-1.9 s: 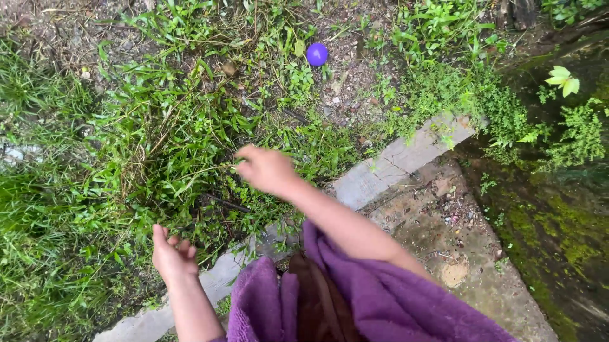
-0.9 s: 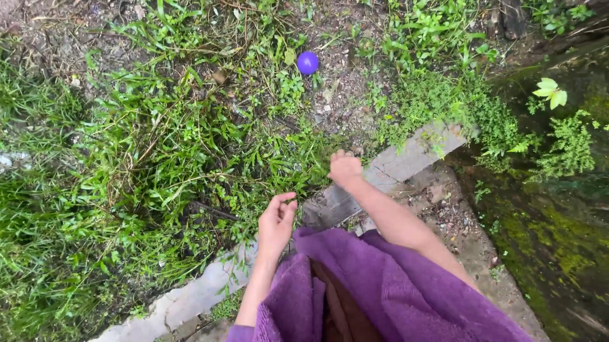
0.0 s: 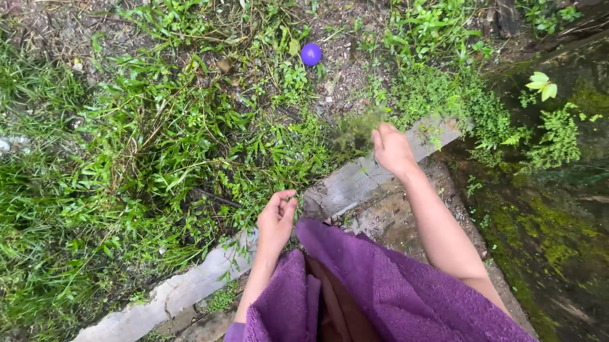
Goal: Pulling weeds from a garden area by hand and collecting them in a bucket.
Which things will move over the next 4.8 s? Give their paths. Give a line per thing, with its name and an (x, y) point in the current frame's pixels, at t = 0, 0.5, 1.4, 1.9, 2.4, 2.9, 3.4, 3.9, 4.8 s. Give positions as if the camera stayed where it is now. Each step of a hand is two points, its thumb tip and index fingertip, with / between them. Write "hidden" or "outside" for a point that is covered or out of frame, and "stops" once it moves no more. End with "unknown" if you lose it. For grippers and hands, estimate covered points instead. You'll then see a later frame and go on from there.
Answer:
small weed clump with muddy roots: (357, 131) (309, 117) (75, 286) hidden hidden hidden hidden hidden hidden
left hand: (294, 203)/(296, 195) (275, 194)/(276, 184) (95, 258)/(107, 252) outside (130, 199)/(122, 188) (234, 179)/(227, 171) (252, 172)/(247, 165) (247, 177)/(240, 170) (228, 197)/(221, 191)
right hand: (372, 135)/(375, 141) (319, 110)/(321, 113) (140, 265)/(136, 247) (333, 175)/(344, 169) (349, 161)/(358, 154) (338, 147)/(343, 147) (361, 124)/(380, 121) (390, 135)/(396, 134) (313, 127)/(316, 127)

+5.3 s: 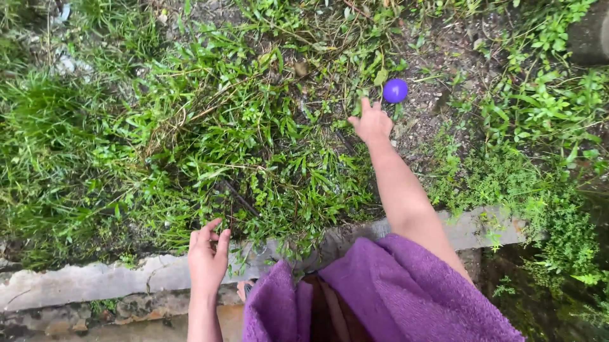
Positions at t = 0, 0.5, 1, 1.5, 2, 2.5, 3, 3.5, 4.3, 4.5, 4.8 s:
bunch of thin green weeds: (369, 103) (397, 135) (361, 152) (342, 176) (214, 177) outside hidden hidden hidden hidden hidden
left hand: (226, 232)/(218, 219) (225, 243)/(219, 230) (219, 249)/(213, 237) (195, 245)/(192, 231) (101, 283)/(99, 269) outside (42, 304)/(41, 297) (121, 221)/(122, 207) (304, 207)/(301, 194) (299, 197)/(296, 188) (286, 202)/(283, 190)
right hand: (345, 116)/(361, 102) (401, 146)/(400, 147) (364, 176)/(362, 178) (360, 182)/(362, 188) (255, 165)/(276, 168) outside (79, 168)/(93, 158) (344, 141)/(354, 137) (432, 182)/(443, 177) (422, 159)/(445, 146) (437, 177)/(434, 168)

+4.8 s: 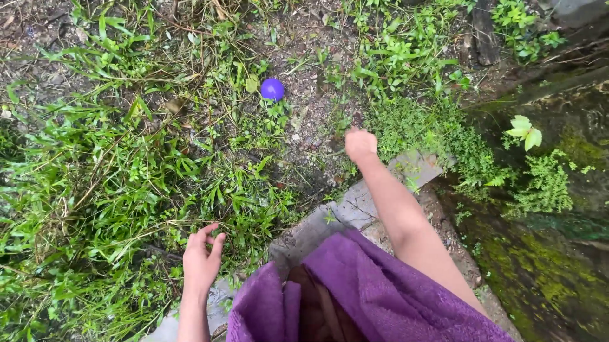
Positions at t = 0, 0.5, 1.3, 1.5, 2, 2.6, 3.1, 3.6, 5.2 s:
bunch of leafy green weeds: (343, 123) (328, 144) (311, 169) (280, 181) (157, 231) outside hidden hidden hidden
left hand: (222, 235)/(217, 225) (231, 228)/(227, 216) (221, 248)/(216, 235) (213, 251)/(212, 241) outside outside outside outside/(47, 328) (164, 311)/(153, 299)
right hand: (358, 146)/(353, 140) (335, 163)/(337, 179) (318, 183)/(318, 195) (270, 201)/(277, 204) (228, 189)/(239, 194) outside outside (279, 216)/(292, 212) (362, 167)/(360, 173)

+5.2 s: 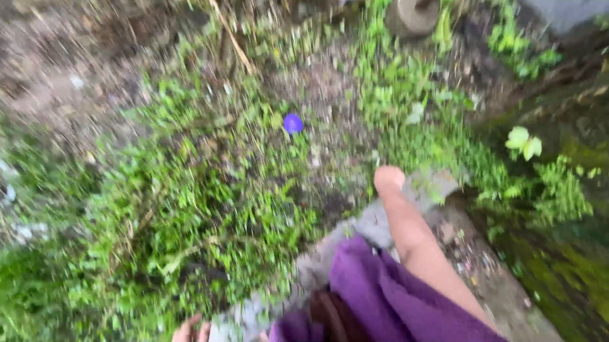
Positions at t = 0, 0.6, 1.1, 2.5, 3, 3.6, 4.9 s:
wispy weed tuft: (377, 163) (340, 176) (352, 178) hidden hidden hidden hidden
long trailing weed: hidden (301, 140) (301, 140) (301, 140) (301, 140) (304, 125) (327, 134)
left hand: (212, 317)/(201, 307) (216, 321)/(206, 311) (217, 326)/(210, 316) outside/(127, 338) (186, 278)/(183, 266) (191, 277)/(187, 264) (209, 294)/(204, 283)
right hand: (387, 182)/(385, 188) (350, 186)/(346, 194) (358, 199)/(359, 207) (413, 314)/(422, 317) (315, 152)/(323, 145) (306, 128)/(309, 122) (341, 154)/(338, 157)

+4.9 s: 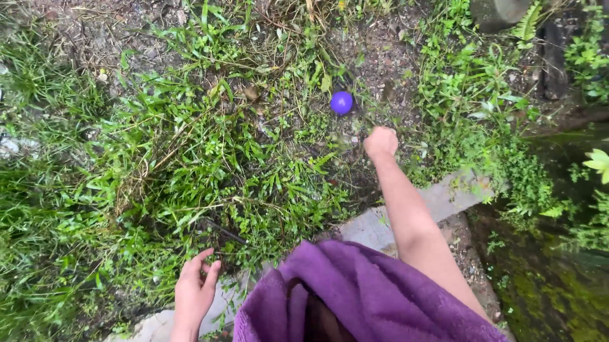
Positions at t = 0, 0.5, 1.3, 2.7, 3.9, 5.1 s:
long trailing weed: (369, 119) (416, 147) outside outside hidden hidden
handful of grassy weeds: hidden hidden hidden hidden (291, 150) (259, 189)
left hand: (218, 265)/(211, 251) (223, 273)/(217, 255) outside outside (310, 166)/(295, 161) (268, 194)/(266, 204)
right hand: (376, 143)/(372, 145) (468, 195)/(462, 203) (264, 142)/(268, 112) (241, 166)/(245, 155) (351, 212)/(349, 211) (362, 155)/(367, 156)

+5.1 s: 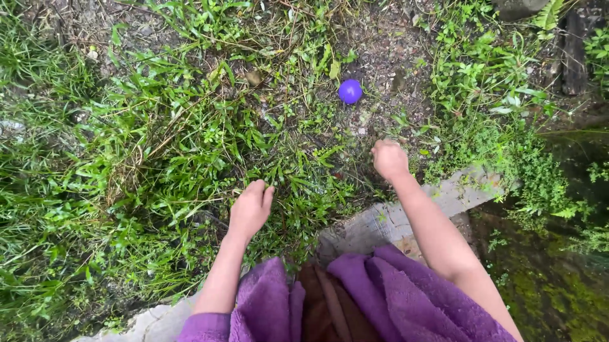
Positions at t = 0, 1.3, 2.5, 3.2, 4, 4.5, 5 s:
handful of grassy weeds: (262, 182) (302, 110) (134, 219) hidden hidden hidden hidden
weed sprig with a broad pale leaf: (334, 69) (334, 69) (332, 112) (321, 130) outside hidden hidden
left hand: (271, 189)/(269, 199) (306, 120)/(299, 122) (135, 226)/(133, 238) unknown
right hand: (370, 149)/(375, 151) (452, 228)/(448, 237) (316, 139)/(315, 114) (320, 163)/(315, 169) outside outside (436, 206)/(439, 198)

